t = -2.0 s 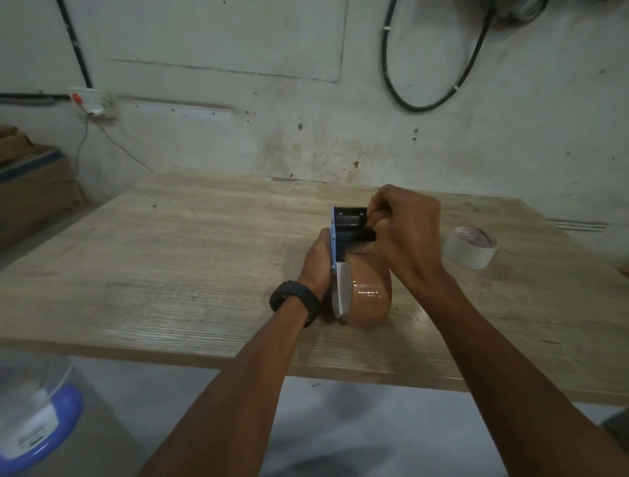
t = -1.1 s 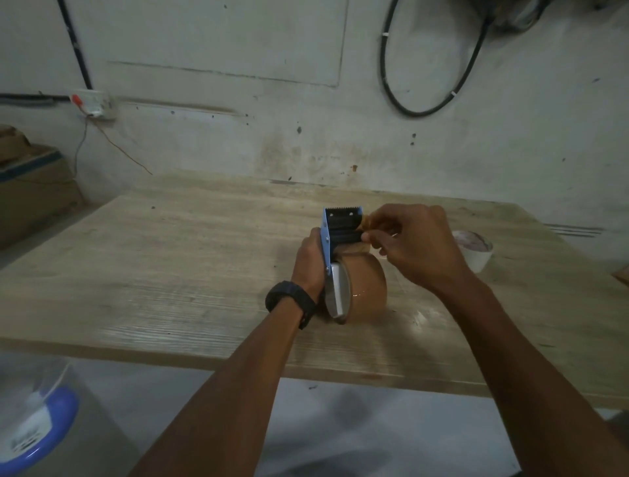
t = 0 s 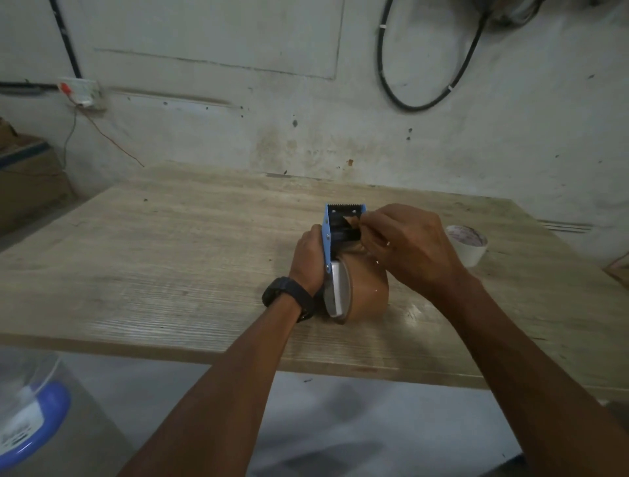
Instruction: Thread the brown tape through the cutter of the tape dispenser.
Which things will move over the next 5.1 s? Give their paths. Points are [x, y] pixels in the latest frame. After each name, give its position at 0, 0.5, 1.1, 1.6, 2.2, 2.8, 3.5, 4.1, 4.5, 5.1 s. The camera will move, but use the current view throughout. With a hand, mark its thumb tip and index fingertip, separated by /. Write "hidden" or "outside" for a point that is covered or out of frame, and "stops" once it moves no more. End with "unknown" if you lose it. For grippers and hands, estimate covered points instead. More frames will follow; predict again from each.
left hand: [321, 232]/[330, 236] [322, 219]/[340, 236] [329, 213]/[346, 231] [326, 216]/[345, 230] [332, 231]/[343, 233] [327, 231]/[338, 232] [317, 219]/[335, 233] stops
right hand: [364, 223]/[362, 227] [365, 235]/[359, 209] [375, 224]/[367, 223] [386, 218]/[373, 215] [379, 221]/[365, 219] [371, 208]/[358, 208] [356, 229]/[348, 211] [366, 224]/[358, 220] [360, 225]/[359, 223] [350, 218]/[345, 218]

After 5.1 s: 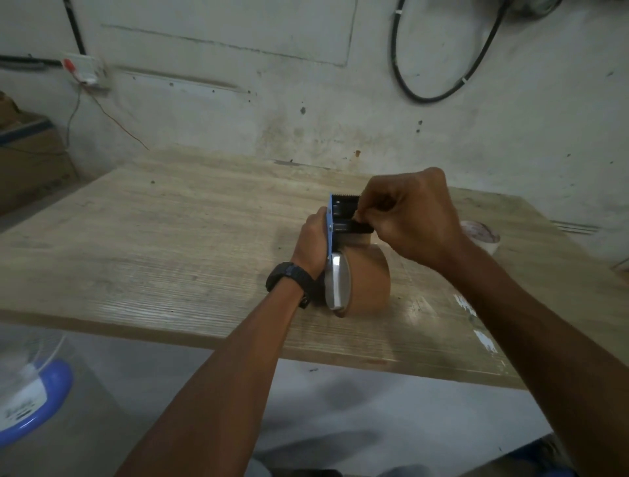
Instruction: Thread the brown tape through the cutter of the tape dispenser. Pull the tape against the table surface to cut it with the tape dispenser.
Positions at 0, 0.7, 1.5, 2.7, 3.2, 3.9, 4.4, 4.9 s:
blue tape dispenser with brown tape roll: [354, 256] [356, 267] [362, 261] [382, 216] [405, 251] [401, 415] [380, 437] [377, 453]
left hand: [329, 208]/[345, 223] [332, 212]/[351, 231] [341, 208]/[351, 233] [388, 164]/[369, 208] [409, 173]/[395, 182] [374, 281]/[367, 297] [378, 310]/[364, 299] [372, 307]/[359, 297]
right hand: [368, 209]/[363, 208] [355, 211]/[358, 209] [381, 189]/[375, 186] [368, 246]/[376, 239] [412, 252]/[400, 255] [412, 380]/[381, 404] [388, 406]/[369, 443] [384, 415]/[364, 452]

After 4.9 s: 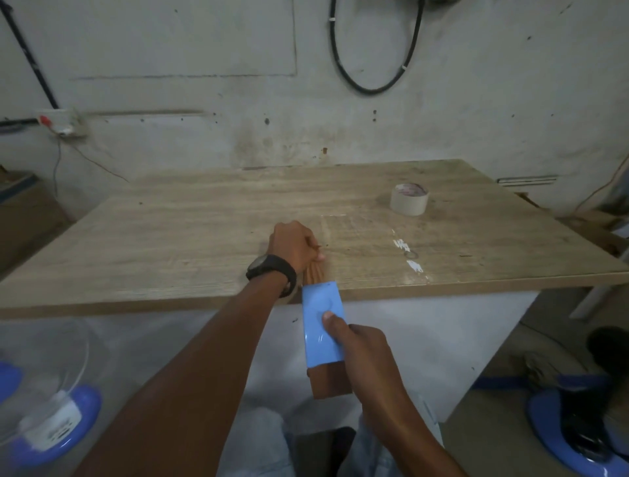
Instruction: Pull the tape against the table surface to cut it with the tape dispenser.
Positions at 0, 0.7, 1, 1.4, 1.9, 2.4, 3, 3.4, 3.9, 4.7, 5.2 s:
blue tape dispenser with brown tape roll: [324, 337] [324, 339] [319, 340] [323, 341] [322, 345] [324, 347] [331, 458] [329, 386] [340, 327] [331, 203] [335, 214]
short strip of brown tape: hidden hidden hidden hidden hidden hidden [324, 288] [321, 287] [309, 283] [317, 280] [316, 282]
left hand: [326, 258]/[315, 253] [323, 270]/[314, 275] [325, 272]/[315, 272] [331, 274]/[313, 268] [333, 275]/[313, 268] [333, 278]/[315, 262] [334, 280]/[317, 265] [334, 281]/[314, 266] [315, 267]/[317, 263] [314, 250]/[316, 247] [311, 247]/[316, 245]
right hand: [324, 310]/[319, 342] [316, 320]/[317, 337] [311, 309]/[306, 330] [317, 310]/[313, 329] [313, 308]/[314, 335] [312, 310]/[313, 331] [315, 419]/[311, 426] [310, 347]/[320, 365] [331, 293]/[328, 305] [326, 216]/[337, 221] [330, 232]/[328, 232]

